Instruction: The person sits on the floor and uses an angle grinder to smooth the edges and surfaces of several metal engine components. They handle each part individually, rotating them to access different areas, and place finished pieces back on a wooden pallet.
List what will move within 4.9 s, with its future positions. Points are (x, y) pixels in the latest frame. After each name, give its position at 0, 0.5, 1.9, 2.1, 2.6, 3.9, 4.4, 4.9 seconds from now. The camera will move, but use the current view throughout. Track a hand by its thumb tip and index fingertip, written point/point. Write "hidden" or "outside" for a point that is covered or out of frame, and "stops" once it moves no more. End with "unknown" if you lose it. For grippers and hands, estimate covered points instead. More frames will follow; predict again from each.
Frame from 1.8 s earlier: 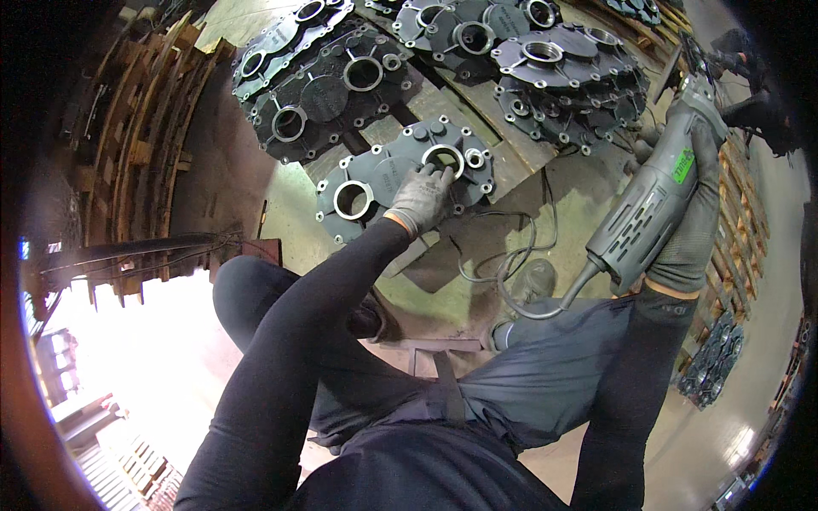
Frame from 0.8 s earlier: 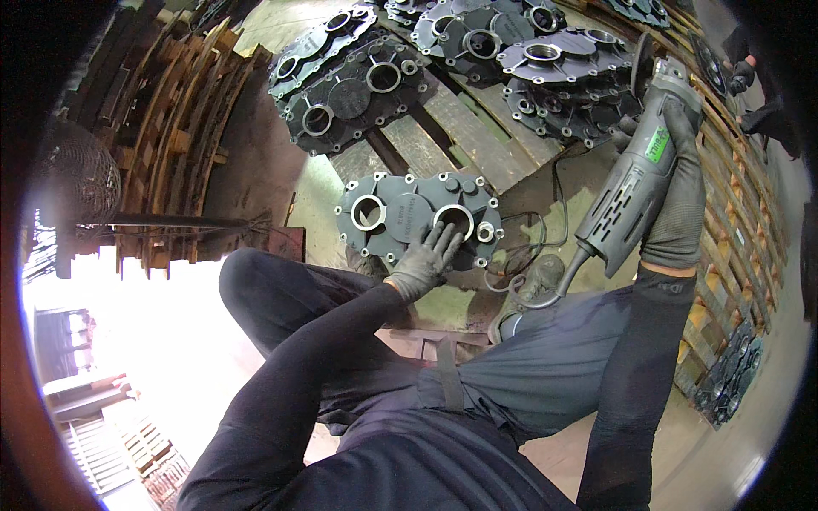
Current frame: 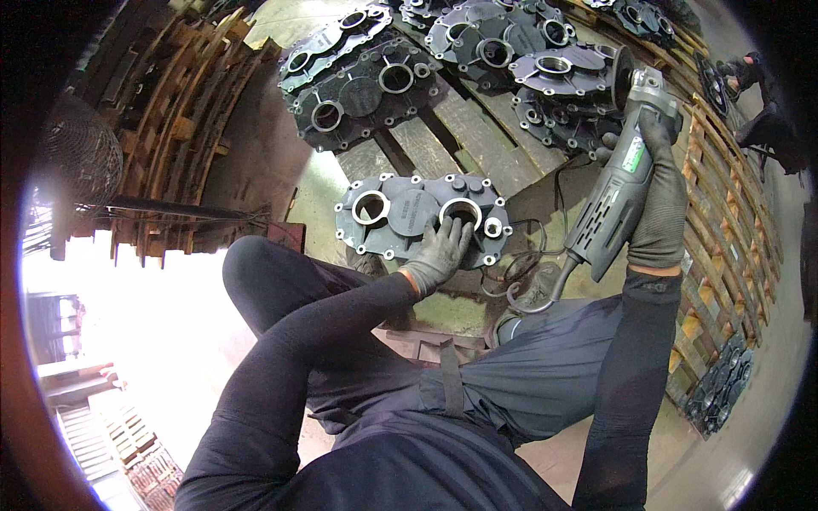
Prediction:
grey angle grinder: (624, 176) (612, 180) (579, 177) (583, 177) (573, 177) (570, 165) (578, 168) (566, 164)
oval metal gearbox cover: (422, 218) (424, 222) (425, 228) (430, 228) (424, 228) (431, 211) (402, 157) (402, 149)
left hand: (455, 247)/(466, 221) (456, 253)/(471, 229) (457, 174)/(452, 170) (498, 186)/(487, 176) (474, 176)/(474, 165) (439, 232)/(454, 207) (402, 134)/(406, 131) (400, 119)/(386, 108)
right hand: (648, 120)/(630, 122) (634, 126)/(619, 132) (580, 130)/(577, 147) (586, 134)/(581, 148) (579, 132)/(567, 153) (566, 129)/(565, 139) (581, 126)/(575, 141) (561, 124)/(564, 141)

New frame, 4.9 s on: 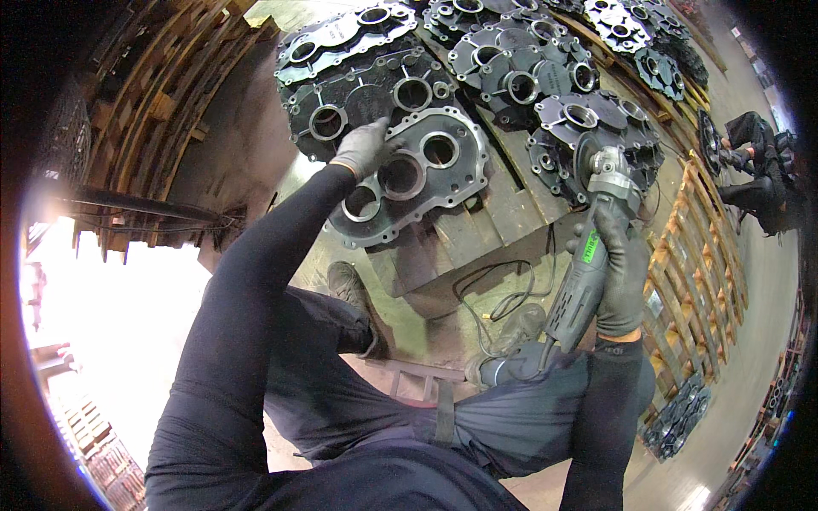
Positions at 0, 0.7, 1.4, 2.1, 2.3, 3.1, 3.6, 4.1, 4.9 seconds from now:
grey angle grinder: (593, 245) (578, 256) (522, 277) (494, 253) (484, 249) (458, 233) (424, 232) (409, 224) (400, 241)
oval metal gearbox cover: (404, 176) (398, 189) (423, 216) stops
left hand: (405, 141)/(390, 126) (448, 203)/(448, 181) (424, 310)/(418, 303) (435, 341)/(435, 336) (435, 342)/(435, 337) (452, 339)/(458, 330) (454, 338)/(457, 330) (440, 340)/(441, 329) (459, 336)/(465, 327)
right hand: (600, 210)/(592, 218) (584, 221)/(578, 224) (501, 256)/(512, 252) (472, 231)/(491, 231) (460, 228)/(480, 225) (429, 220)/(455, 210) (398, 223)/(416, 216) (381, 217)/(405, 207) (397, 259)/(403, 221)

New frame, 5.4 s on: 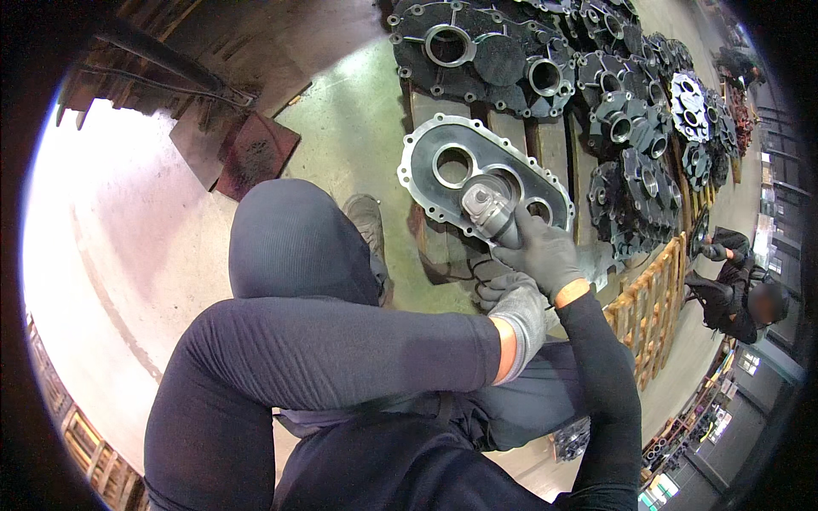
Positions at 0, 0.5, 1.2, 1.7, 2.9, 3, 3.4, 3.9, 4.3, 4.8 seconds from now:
grey angle grinder: (506, 230) (518, 245) (544, 258) (546, 269) (573, 285) (567, 287) (558, 284) (552, 301) (562, 291) (562, 248)
right hand: (498, 253)/(520, 210) (512, 265)/(535, 223) (538, 278)/(557, 239) (539, 290)/(560, 250) (569, 274)/(574, 265) (563, 271)/(562, 266) (560, 264)/(552, 266) (561, 290)/(555, 286) (562, 271)/(568, 274) (555, 231)/(565, 232)

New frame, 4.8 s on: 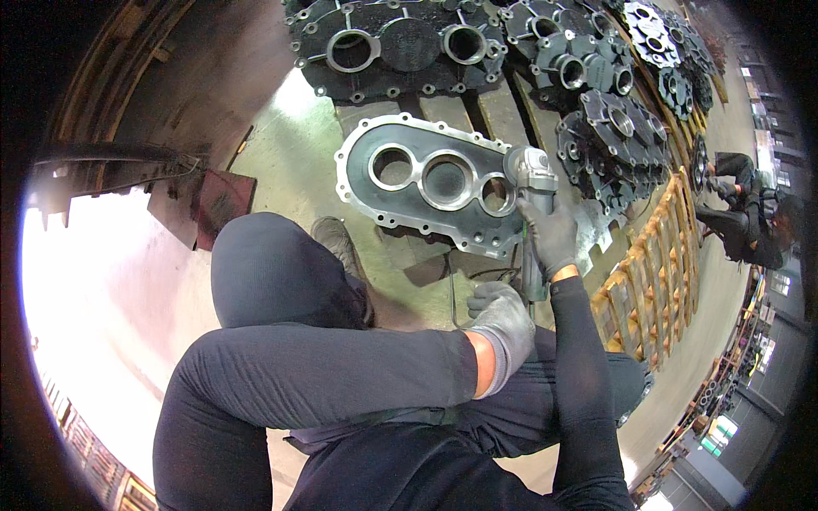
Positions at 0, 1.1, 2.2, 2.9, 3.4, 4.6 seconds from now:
grey angle grinder: (534, 217) (436, 168) (396, 227) (431, 272) (465, 280) (508, 299)
left hand: (486, 341)/(483, 333) (472, 331)/(466, 326) (466, 376)/(461, 362) (456, 390)/(453, 383) (459, 384)/(456, 380) (480, 379)/(474, 372)
right hand: (519, 202)/(534, 198) (412, 167)/(438, 149) (376, 242)/(396, 212) (409, 288)/(437, 258) (442, 294)/(469, 265) (493, 304)/(512, 290)

